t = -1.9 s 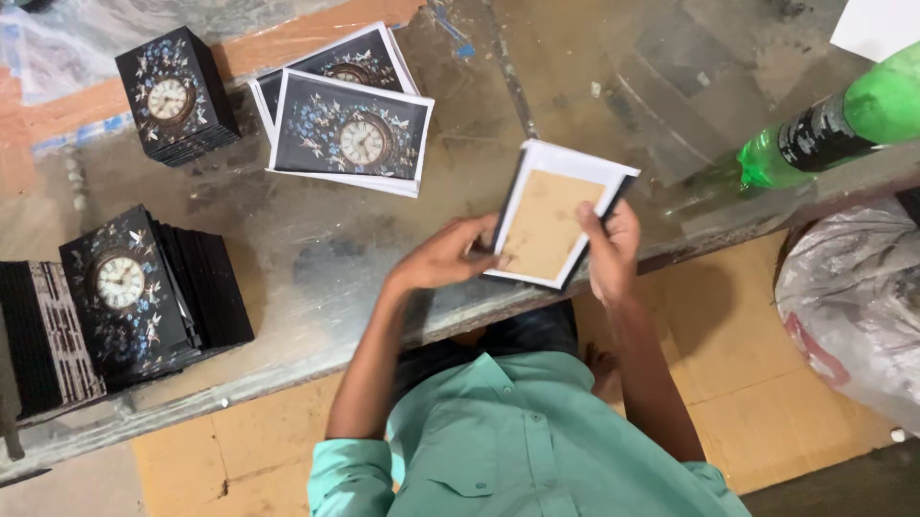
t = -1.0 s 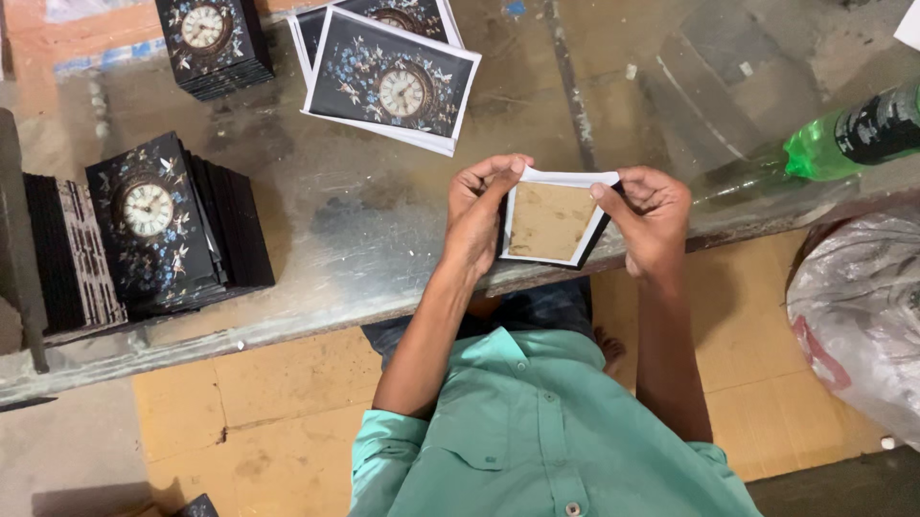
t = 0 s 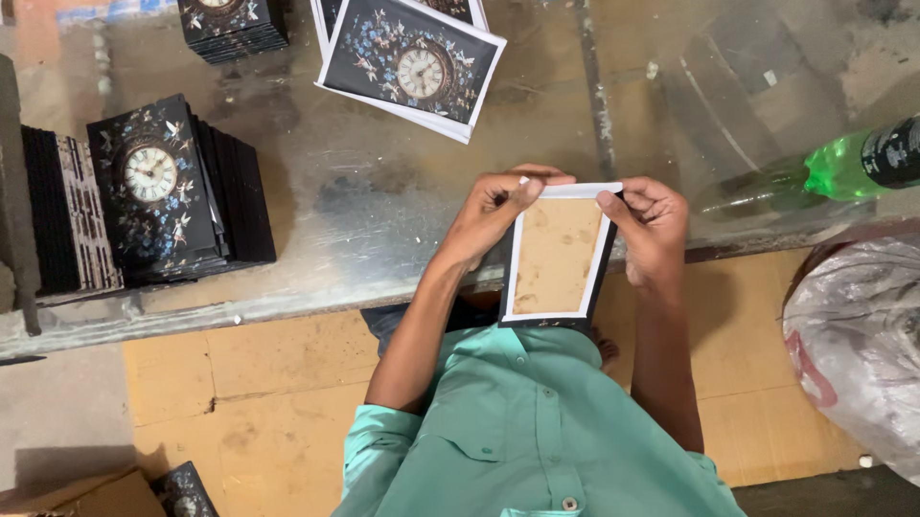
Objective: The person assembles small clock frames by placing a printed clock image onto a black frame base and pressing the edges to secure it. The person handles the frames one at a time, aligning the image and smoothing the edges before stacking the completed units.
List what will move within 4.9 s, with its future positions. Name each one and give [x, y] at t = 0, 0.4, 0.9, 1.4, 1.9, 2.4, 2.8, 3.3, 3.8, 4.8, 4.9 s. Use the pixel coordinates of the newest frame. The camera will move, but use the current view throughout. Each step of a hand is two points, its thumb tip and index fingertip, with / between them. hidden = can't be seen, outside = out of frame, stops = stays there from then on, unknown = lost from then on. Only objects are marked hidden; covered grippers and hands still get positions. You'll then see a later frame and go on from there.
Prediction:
clock-print covered board: [558, 254] [552, 257] [555, 263] [552, 252] [550, 260] [547, 236] [546, 243] stops
left hand: [538, 182]/[565, 194] [532, 172]/[560, 193] [546, 205]/[569, 188] [528, 184]/[539, 193] [528, 193]/[535, 196] [529, 192]/[530, 191] [540, 199]/[532, 190] [539, 197]/[548, 211] [547, 205]/[551, 204] [548, 205]/[556, 198] [552, 218]/[556, 203]
right hand: [604, 198]/[607, 189] [602, 202]/[605, 193] [605, 199]/[609, 190] [606, 199]/[610, 193] [603, 202]/[607, 195] [595, 211]/[594, 199] [574, 200]/[575, 202] [576, 199]/[578, 201] [574, 195]/[576, 197] [567, 193]/[570, 193] [567, 191]/[570, 192]

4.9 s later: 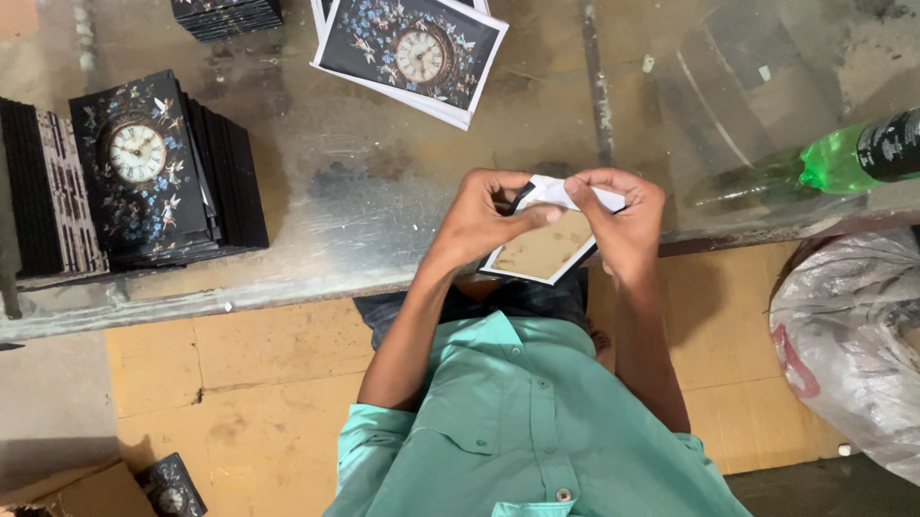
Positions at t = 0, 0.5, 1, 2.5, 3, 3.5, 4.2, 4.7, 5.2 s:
clock-print covered board: [546, 240] [543, 235] [538, 235] [527, 244] [536, 241] [519, 228] [103, 188] [148, 192] [148, 192]
left hand: [552, 211]/[556, 196] [532, 191]/[537, 187] [531, 190]/[531, 184] [518, 228]/[521, 202] [583, 163]/[603, 130] [572, 130]/[567, 109] [88, 237]/outside [262, 167]/[187, 130] [450, 144]/[451, 126]
right hand: [568, 184]/[570, 185] [563, 183]/[565, 183] [562, 180]/[564, 183] [532, 257]/[537, 191] [536, 242]/[582, 183] [509, 260]/[605, 188] [484, 229]/[524, 185] [495, 224]/[514, 190] [499, 228]/[515, 203]

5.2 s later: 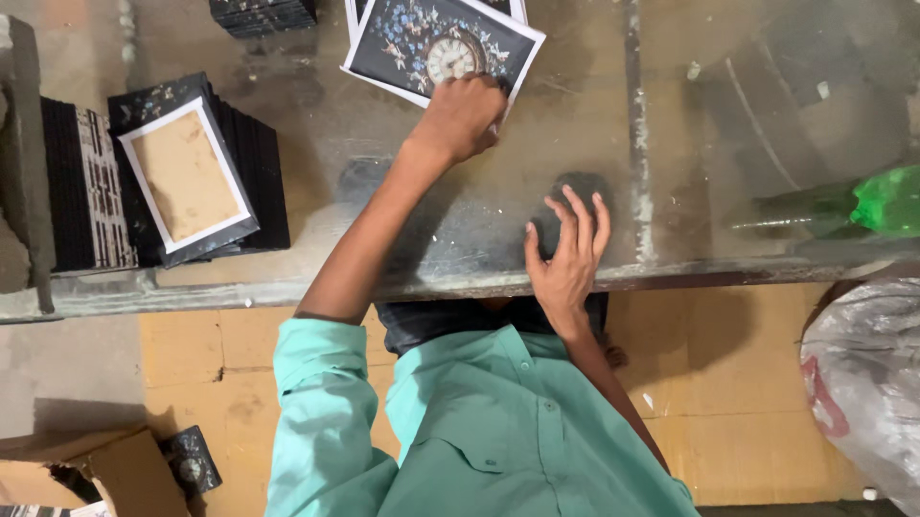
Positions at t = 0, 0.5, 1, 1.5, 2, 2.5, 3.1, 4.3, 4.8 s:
clock-print covered board: [440, 46] [514, 24] [560, 99] [375, 82] [436, 184] [518, 233] [522, 210] [541, 272] [546, 233]
clock-print covered board: [414, 98] [537, 43] [590, 136] [570, 138] [484, 84] stops
left hand: [486, 136]/[488, 118] [490, 44]/[479, 27] [534, 152]/[538, 137] [289, 128]/[288, 98] [326, 195]/[354, 163] [483, 232]/[532, 200] [492, 203]/[507, 177] [480, 208]/[524, 144] [509, 223]/[530, 198]
right hand: [531, 228]/[550, 204] [516, 227]/[551, 181] [579, 161]/[576, 139] [660, 173]/[645, 154] [507, 220]/[492, 173] [557, 221]/[550, 193] [515, 217]/[525, 164] [579, 277]/[587, 264] [588, 225]/[589, 198]

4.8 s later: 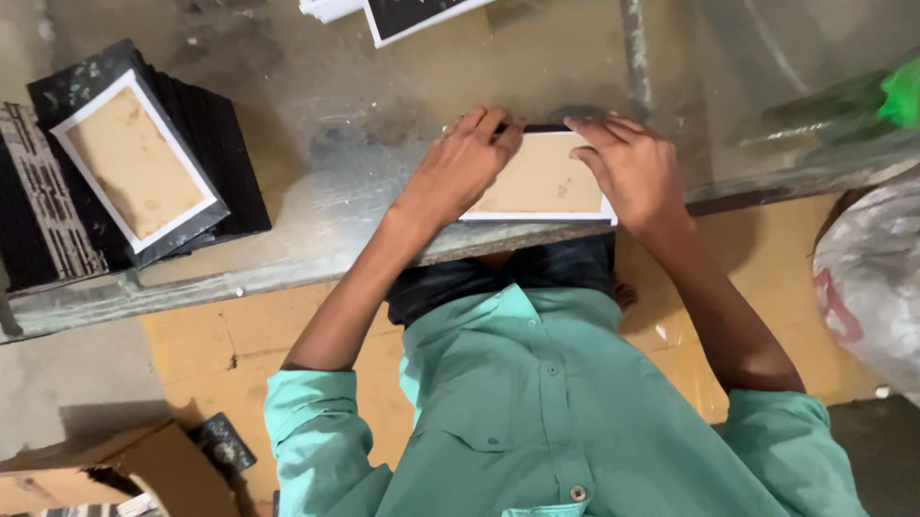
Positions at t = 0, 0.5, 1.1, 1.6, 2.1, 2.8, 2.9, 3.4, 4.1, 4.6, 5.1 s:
clock-print covered board: [532, 174] [532, 177] [538, 134] [543, 155] [536, 158] [538, 163] [533, 178] [532, 170] [531, 174] [526, 180] [521, 172]
left hand: [490, 168]/[509, 138] [442, 175]/[465, 150] [517, 134]/[488, 158] [518, 105]/[527, 93] [485, 71]/[513, 83] [519, 83]/[526, 71] [520, 101]/[525, 80] [525, 133]/[538, 87] [539, 70]/[576, 24] [628, 75]/[669, 40] [563, 114]/[549, 113]
right hand: [575, 157]/[574, 127] [541, 199]/[574, 126] [571, 177]/[678, 119] [607, 82]/[586, 91] [586, 70]/[584, 77] [578, 102]/[578, 64] [564, 124]/[568, 98] [545, 167]/[550, 77] [539, 167]/[582, 105] [530, 158]/[649, 82] [514, 209]/[609, 103]

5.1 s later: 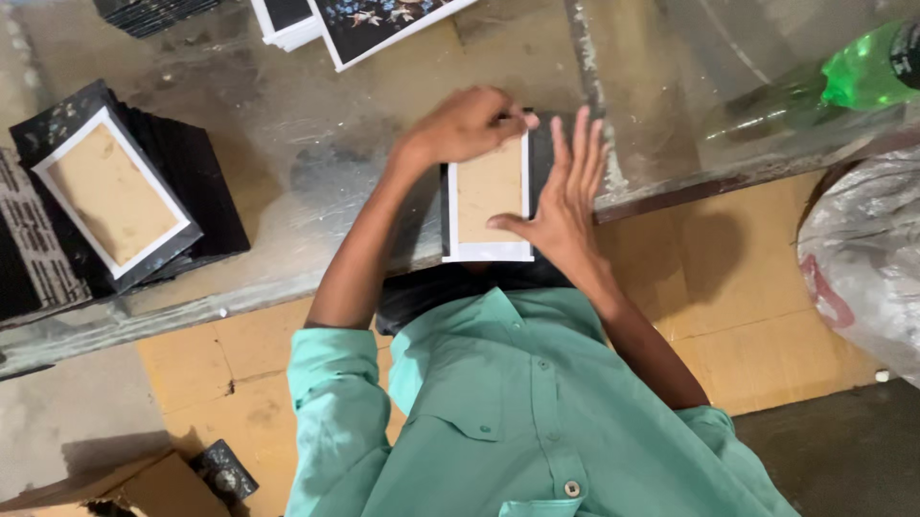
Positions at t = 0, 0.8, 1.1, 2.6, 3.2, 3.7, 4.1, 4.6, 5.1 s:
clock-print covered board: [489, 188] [479, 182] [551, 135] [518, 177] [502, 204] [500, 201] [496, 205] [490, 199] [439, 155]
left hand: [526, 130]/[514, 129] [498, 85]/[469, 111] [455, 145]/[466, 144] [468, 132]/[477, 115] [487, 186]/[496, 154] [496, 68]/[495, 57] [552, 61]/[555, 2] [539, 60]/[542, 32] [422, 149]/[420, 110]
right hand: [484, 224]/[565, 118] [509, 197]/[609, 121] [581, 165]/[639, 127] [550, 124]/[541, 106] [514, 197]/[516, 141] [504, 199]/[505, 162] [497, 198]/[554, 133] [492, 202]/[584, 114] [500, 214]/[594, 148]

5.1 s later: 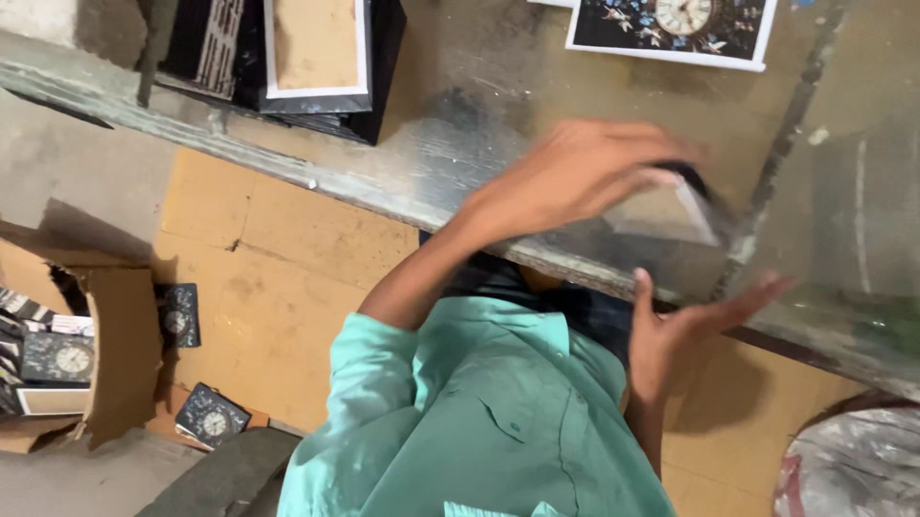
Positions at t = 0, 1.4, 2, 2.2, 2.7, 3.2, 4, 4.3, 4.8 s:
clock-print covered board: [664, 205] [406, 33] stops
clock-print covered board: [671, 23] [671, 23] [799, 135] [745, 267] [670, 237] [652, 227] [714, 231] [682, 270] [704, 237]
left hand: [652, 190]/[676, 158] [704, 188]/[711, 170] [735, 162]/[760, 144] [742, 239]/[766, 223] [638, 204]/[674, 183] [624, 210]/[651, 196] [660, 206]/[658, 208] [694, 219]/[778, 154] [671, 213]/[720, 193]
right hand: [630, 275]/[768, 279] [809, 330]/[804, 227] [831, 324]/[860, 289] outside/[895, 162] [730, 229]/[729, 208] [641, 246]/[681, 199] [714, 266]/[725, 230] [701, 282]/[715, 264] [726, 236]/[755, 205]

